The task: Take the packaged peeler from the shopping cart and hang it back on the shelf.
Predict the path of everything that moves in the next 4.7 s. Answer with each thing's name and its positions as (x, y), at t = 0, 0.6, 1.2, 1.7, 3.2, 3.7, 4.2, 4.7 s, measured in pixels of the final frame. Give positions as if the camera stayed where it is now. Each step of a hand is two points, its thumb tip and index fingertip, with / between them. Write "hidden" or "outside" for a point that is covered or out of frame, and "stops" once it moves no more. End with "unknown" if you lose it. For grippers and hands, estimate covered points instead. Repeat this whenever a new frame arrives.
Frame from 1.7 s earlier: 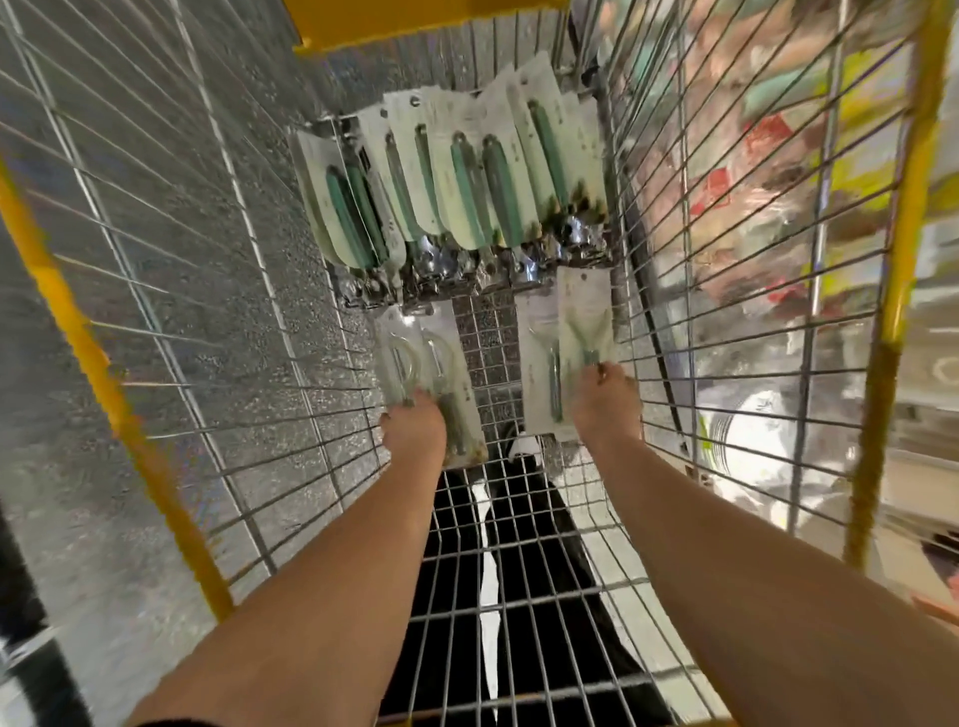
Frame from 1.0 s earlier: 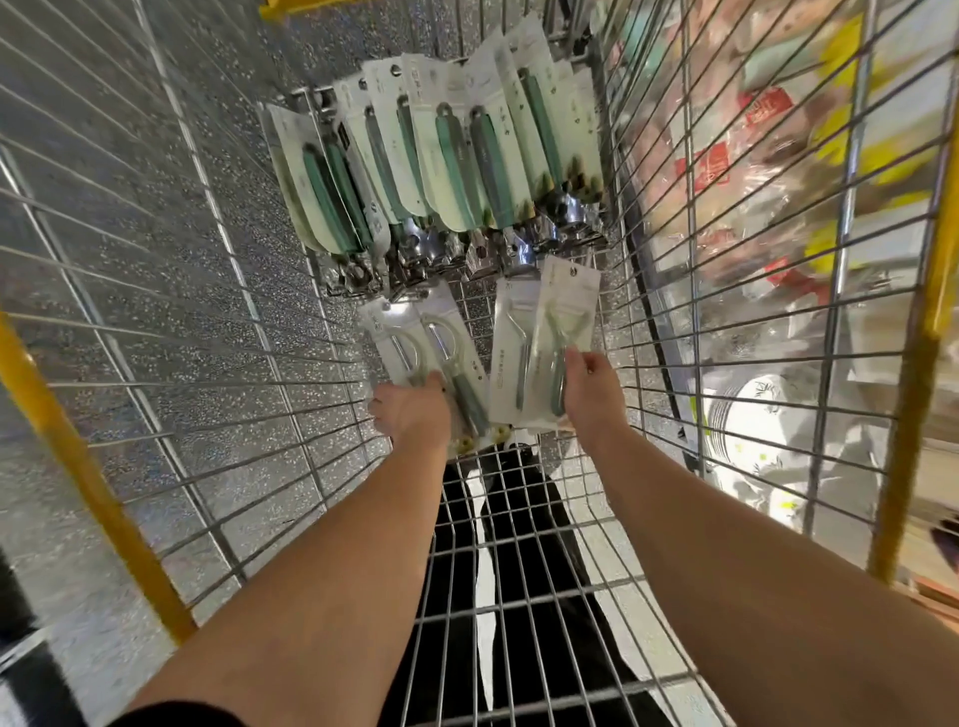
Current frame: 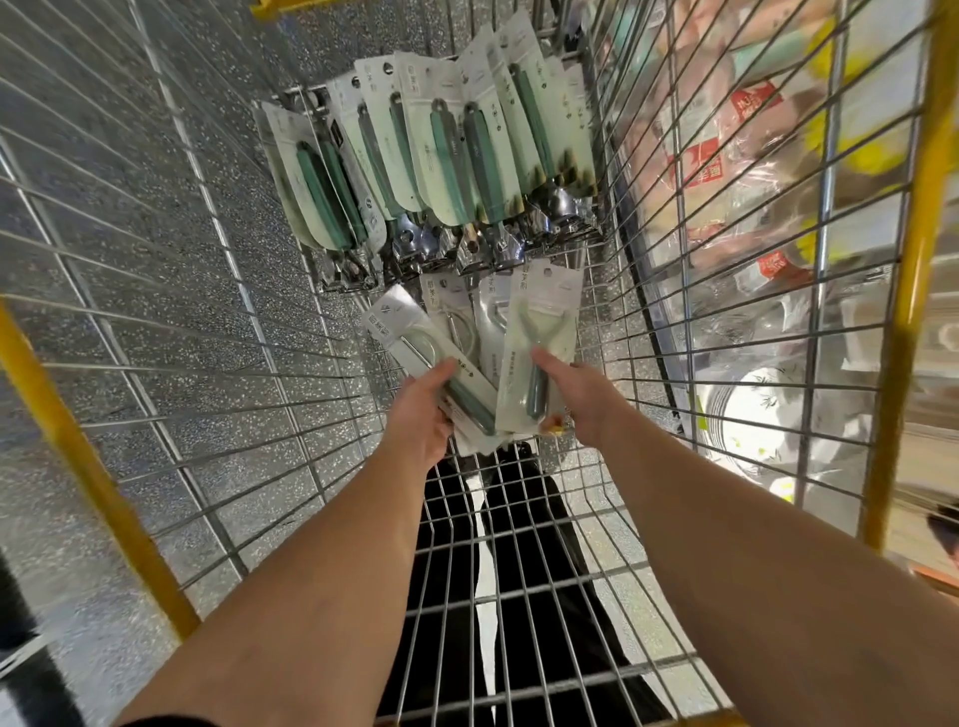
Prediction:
packaged green straight peeler: (435, 367) (411, 410) (474, 369) (461, 371) hidden hidden hidden hidden
packaged green straight peeler: (456, 327) (423, 357) (503, 328) (490, 326) hidden hidden hidden hidden
packaged green Y-shaped peeler: (539, 348) (540, 352) (539, 363) (527, 362) hidden hidden hidden hidden
left hand: (464, 361)/(456, 374) (428, 401)/(419, 400) (487, 361)/(487, 367) (493, 360)/(478, 359) unknown
right hand: (525, 352)/(533, 380) (517, 366)/(550, 363) (543, 366)/(549, 367) (503, 364)/(525, 372) unknown

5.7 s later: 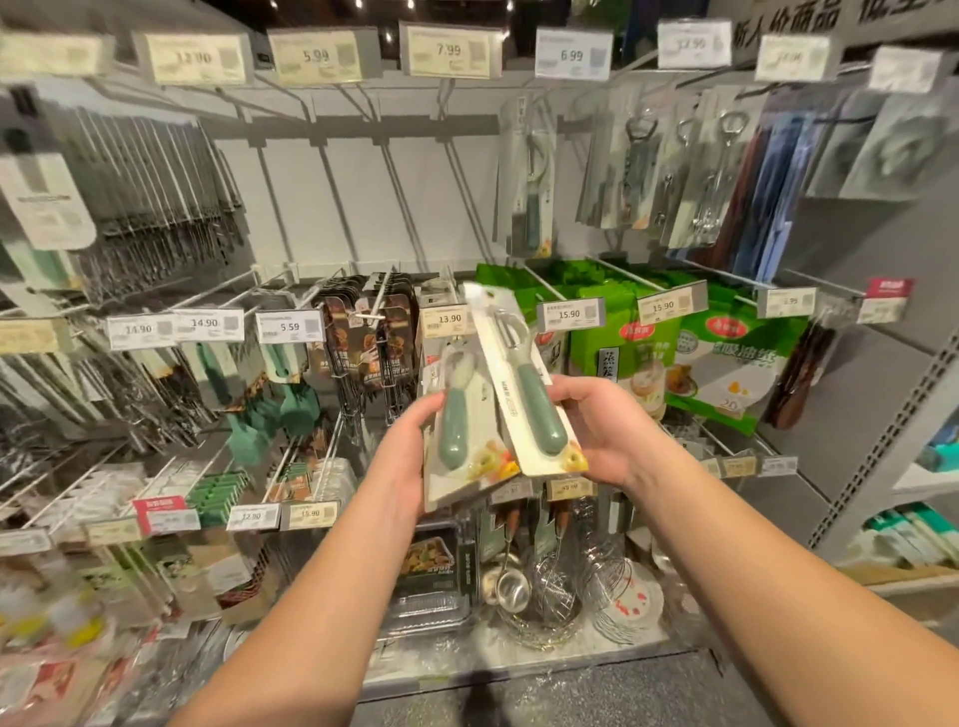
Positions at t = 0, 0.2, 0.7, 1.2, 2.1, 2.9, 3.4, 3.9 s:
packaged green straight peeler: (524, 379) (516, 354) (533, 305) (580, 224) (574, 178) (552, 177) (546, 178) (539, 177)
packaged green straight peeler: (457, 412) (447, 398) (429, 356) (444, 296) (475, 267) (483, 253) (489, 257) (470, 263)
packaged green Y-shaped peeler: hidden hidden (473, 357) (492, 294) (520, 267) (525, 257) (529, 255) (514, 263)
left hand: (460, 397)/(476, 413) (442, 383)/(466, 401) (418, 342)/(441, 350) (436, 275)/(457, 281) (469, 244)/(481, 250) (475, 233)/(492, 241) (479, 238)/(496, 244) (460, 241)/(477, 250)
right hand: (540, 402)/(513, 390) (534, 375)/(509, 369) (554, 342)/(531, 325) (587, 252)/(576, 242) (574, 196)/(565, 191) (567, 187)/(556, 189) (558, 188)/(549, 189) (556, 188)/(550, 189)

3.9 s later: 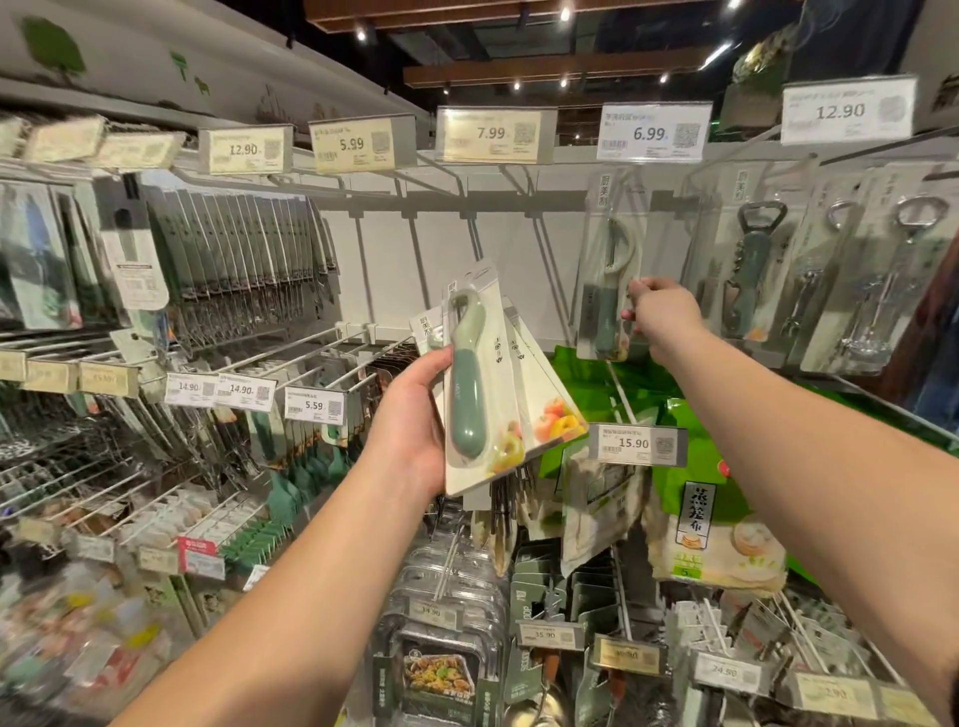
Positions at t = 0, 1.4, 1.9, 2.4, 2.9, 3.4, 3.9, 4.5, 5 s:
packaged green straight peeler: (608, 270) (544, 223) (544, 223) (544, 223) (544, 223) hidden hidden hidden hidden
packaged green straight peeler: (478, 379) (505, 348) (585, 345) (642, 301) (635, 285) (619, 271) (620, 263) (609, 267) (609, 267)
packaged green Y-shaped peeler: (536, 387) (445, 316) (481, 369) (483, 354) (485, 353) (486, 344) (495, 343) (462, 362) (391, 319)
packaged green Y-shaped peeler: hidden hidden hidden (539, 410) (543, 411) (548, 404) (554, 405) (454, 430) (344, 338)
left hand: (470, 352)/(489, 365) (468, 324)/(487, 324) (468, 345)/(479, 336) (460, 333)/(486, 333) (459, 328)/(491, 330) (463, 322)/(492, 324) (471, 323)/(497, 323) (444, 339)/(457, 328) (363, 352)/(371, 336)
right hand: (639, 280)/(631, 280) (486, 348)/(489, 335) (572, 338)/(573, 334) (631, 315)/(665, 270) (623, 294)/(661, 253) (606, 291)/(643, 283) (600, 292)/(651, 263) (446, 367)/(473, 323) (370, 328)/(399, 315)

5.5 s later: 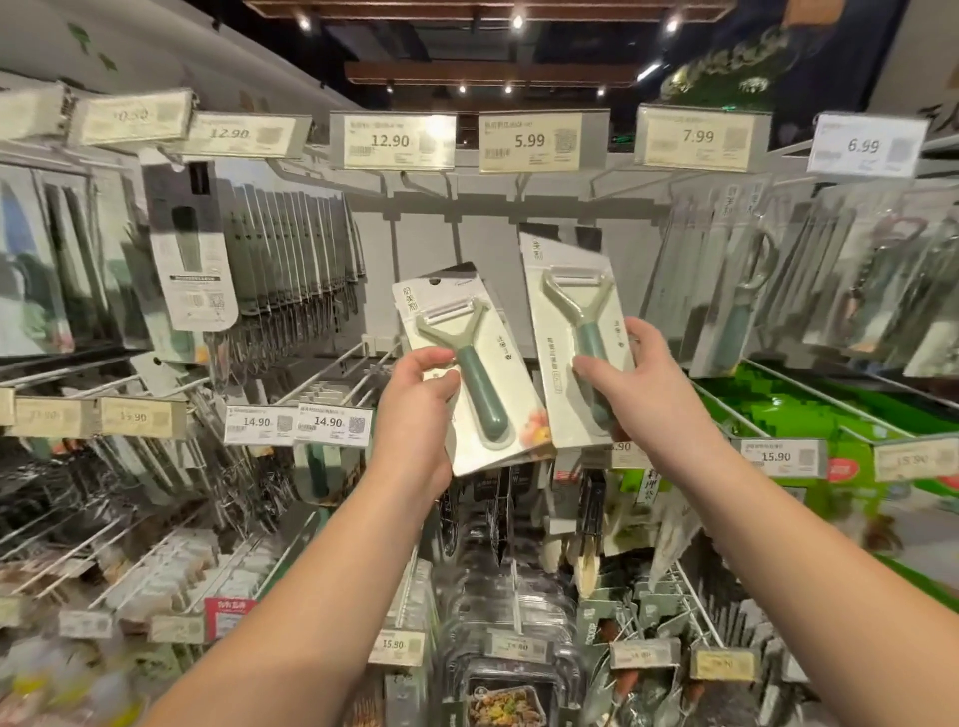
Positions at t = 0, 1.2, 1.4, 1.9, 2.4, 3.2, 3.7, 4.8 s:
packaged green Y-shaped peeler: (580, 339) (663, 283) (659, 284) (640, 272) (634, 267) (623, 270) stops
packaged green Y-shaped peeler: (470, 372) (505, 359) (514, 357) (525, 357) (520, 359) (514, 370) (501, 372) (508, 395)
packaged green rounded-head peeler: (453, 271) (500, 248) (507, 248) (521, 249) (516, 253) (512, 267) (510, 270) (461, 366)
left hand: (453, 381)/(460, 356) (486, 368)/(491, 347) (495, 362)/(500, 341) (506, 360)/(512, 338) (501, 360)/(506, 341) (497, 378)/(501, 359) (490, 377)/(478, 346) (482, 383)/(516, 395)
right hand: (577, 357)/(610, 315) (646, 310)/(718, 269) (638, 311)/(706, 266) (625, 308)/(675, 282) (618, 310)/(670, 276) (620, 340)/(657, 304) (482, 407)/(516, 363) (505, 431)/(496, 425)

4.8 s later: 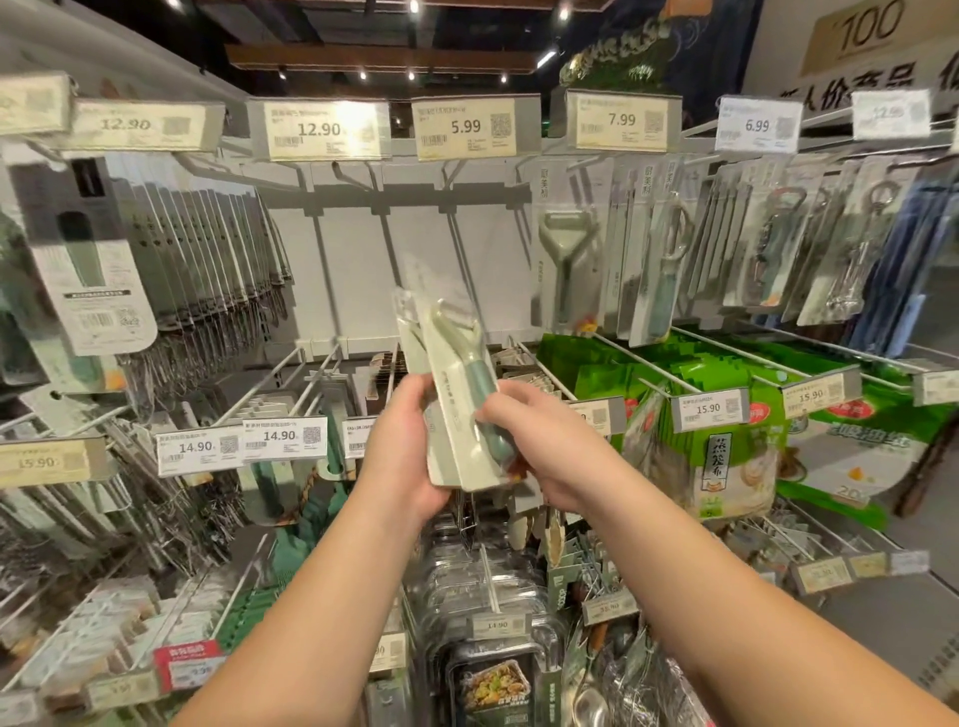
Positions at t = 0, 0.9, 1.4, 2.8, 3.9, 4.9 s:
packaged green Y-shaped peeler: (470, 382) (621, 275) (600, 262) (578, 253) stops
packaged green rounded-head peeler: (420, 360) (444, 374) (453, 367) (436, 364) (478, 273) (466, 261)
left hand: (443, 374)/(477, 381) (426, 379)/(438, 360) (435, 371)/(445, 352) (419, 373)/(433, 356) (444, 297)/(448, 295) (434, 300)/(430, 297)
right hand: (472, 419)/(462, 413) (603, 326)/(664, 276) (593, 306)/(649, 263) (545, 344)/(541, 343) (513, 292)/(500, 307) (498, 312)/(510, 289)

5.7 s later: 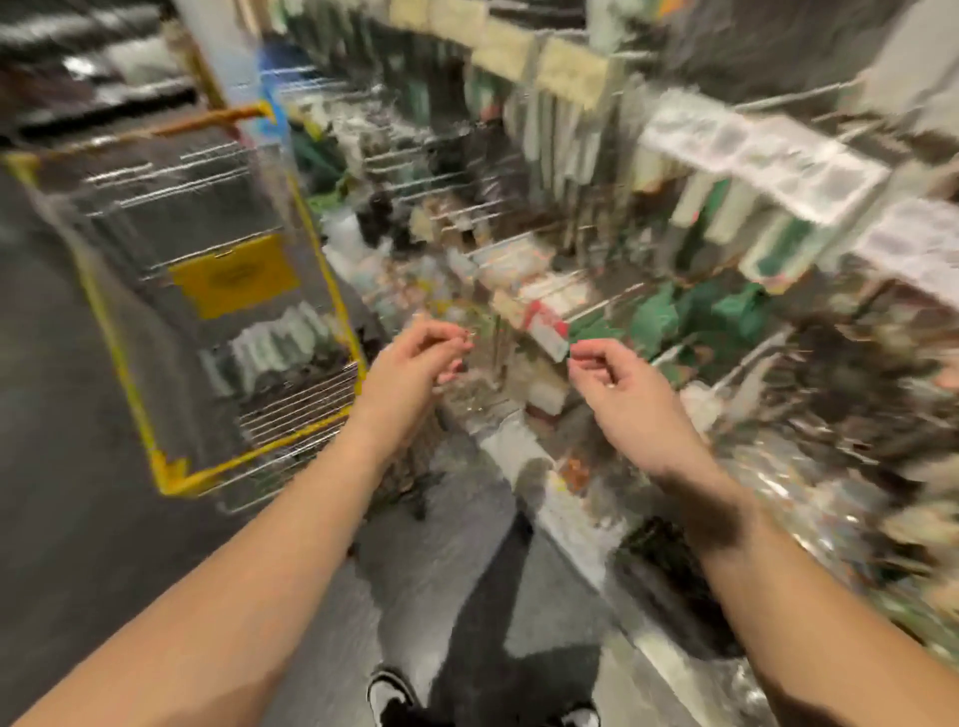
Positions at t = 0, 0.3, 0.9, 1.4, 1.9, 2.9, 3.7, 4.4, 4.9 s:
bunch of packaged green-handled steel peelers: hidden (284, 346) (284, 346) (284, 346) (284, 346) (284, 343) (238, 312) (197, 309) (351, 260)
left hand: (462, 349)/(463, 343) (293, 459)/(297, 458) (206, 400)/(213, 400) (231, 344)/(233, 346) (269, 347)/(262, 355) (287, 346)/(285, 348) (233, 310)/(243, 317) (193, 290)/(222, 303) (348, 233)/(384, 245)
right hand: (566, 372)/(564, 360) (395, 446)/(388, 438) (301, 388)/(305, 385) (290, 334)/(305, 332) (298, 340)/(317, 329) (292, 355)/(303, 346) (247, 306)/(263, 310) (180, 305)/(212, 292) (353, 258)/(396, 255)

